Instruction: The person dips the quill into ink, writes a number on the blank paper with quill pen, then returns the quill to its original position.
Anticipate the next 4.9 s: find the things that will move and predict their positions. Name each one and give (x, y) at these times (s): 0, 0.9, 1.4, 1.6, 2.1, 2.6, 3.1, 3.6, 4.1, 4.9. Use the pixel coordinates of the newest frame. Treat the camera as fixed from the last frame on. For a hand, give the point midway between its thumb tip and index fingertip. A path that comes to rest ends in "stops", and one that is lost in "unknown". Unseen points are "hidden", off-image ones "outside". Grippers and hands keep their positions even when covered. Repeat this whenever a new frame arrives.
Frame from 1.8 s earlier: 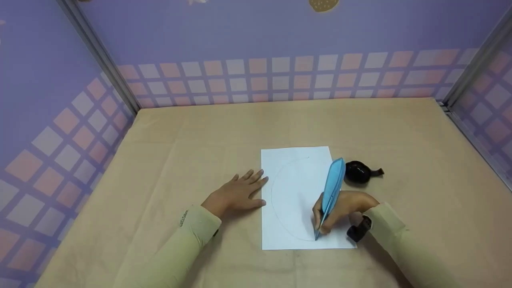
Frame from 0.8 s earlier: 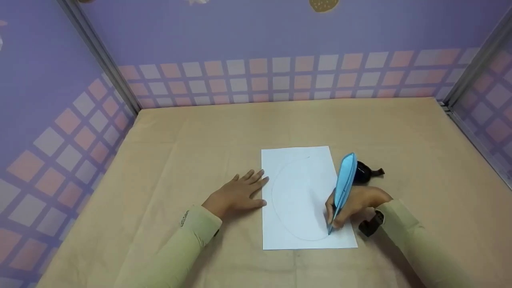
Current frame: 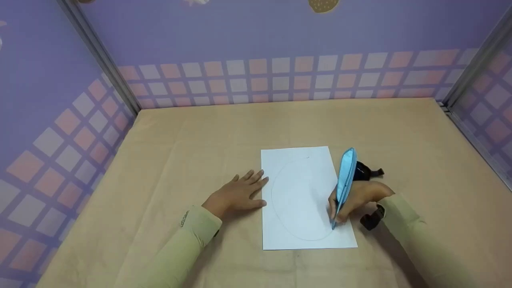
blue feather quill pen: (344, 187) (346, 179) (347, 175) (348, 172) (350, 169) (350, 167) (348, 165) (343, 164) (336, 165) (327, 166)
right hand: (333, 217) (335, 207) (335, 202) (334, 200) (332, 194) (330, 191) (326, 188) (320, 185) (313, 183) (302, 183)

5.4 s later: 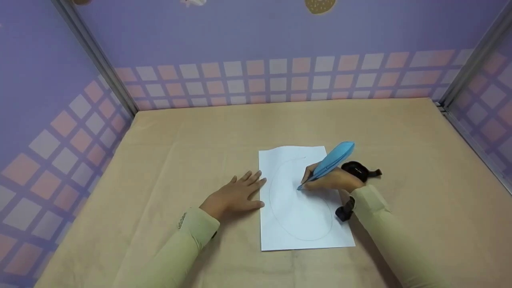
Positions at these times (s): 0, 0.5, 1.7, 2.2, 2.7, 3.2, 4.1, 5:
blue feather quill pen: (325, 166) (324, 168) (306, 173) (301, 177) (298, 182) (298, 183) (304, 179) (319, 174)
right hand: (300, 184) (298, 184) (284, 192) (279, 198) (276, 204) (276, 205) (281, 200) (290, 191)

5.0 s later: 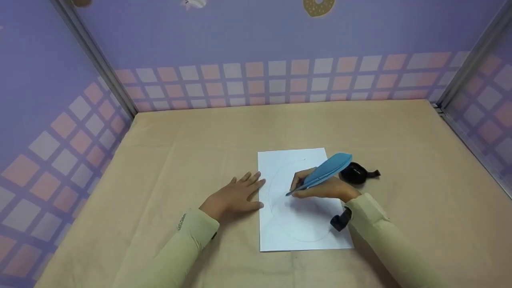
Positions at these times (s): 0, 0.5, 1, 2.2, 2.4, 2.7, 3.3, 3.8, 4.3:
blue feather quill pen: (318, 175) (339, 171) (355, 169) (385, 175) (389, 176) (391, 177) (392, 182) (387, 188) (383, 197)
right hand: (290, 192) (304, 179) (318, 172) (352, 167) (358, 168) (362, 169) (369, 170) (371, 175) (370, 177)

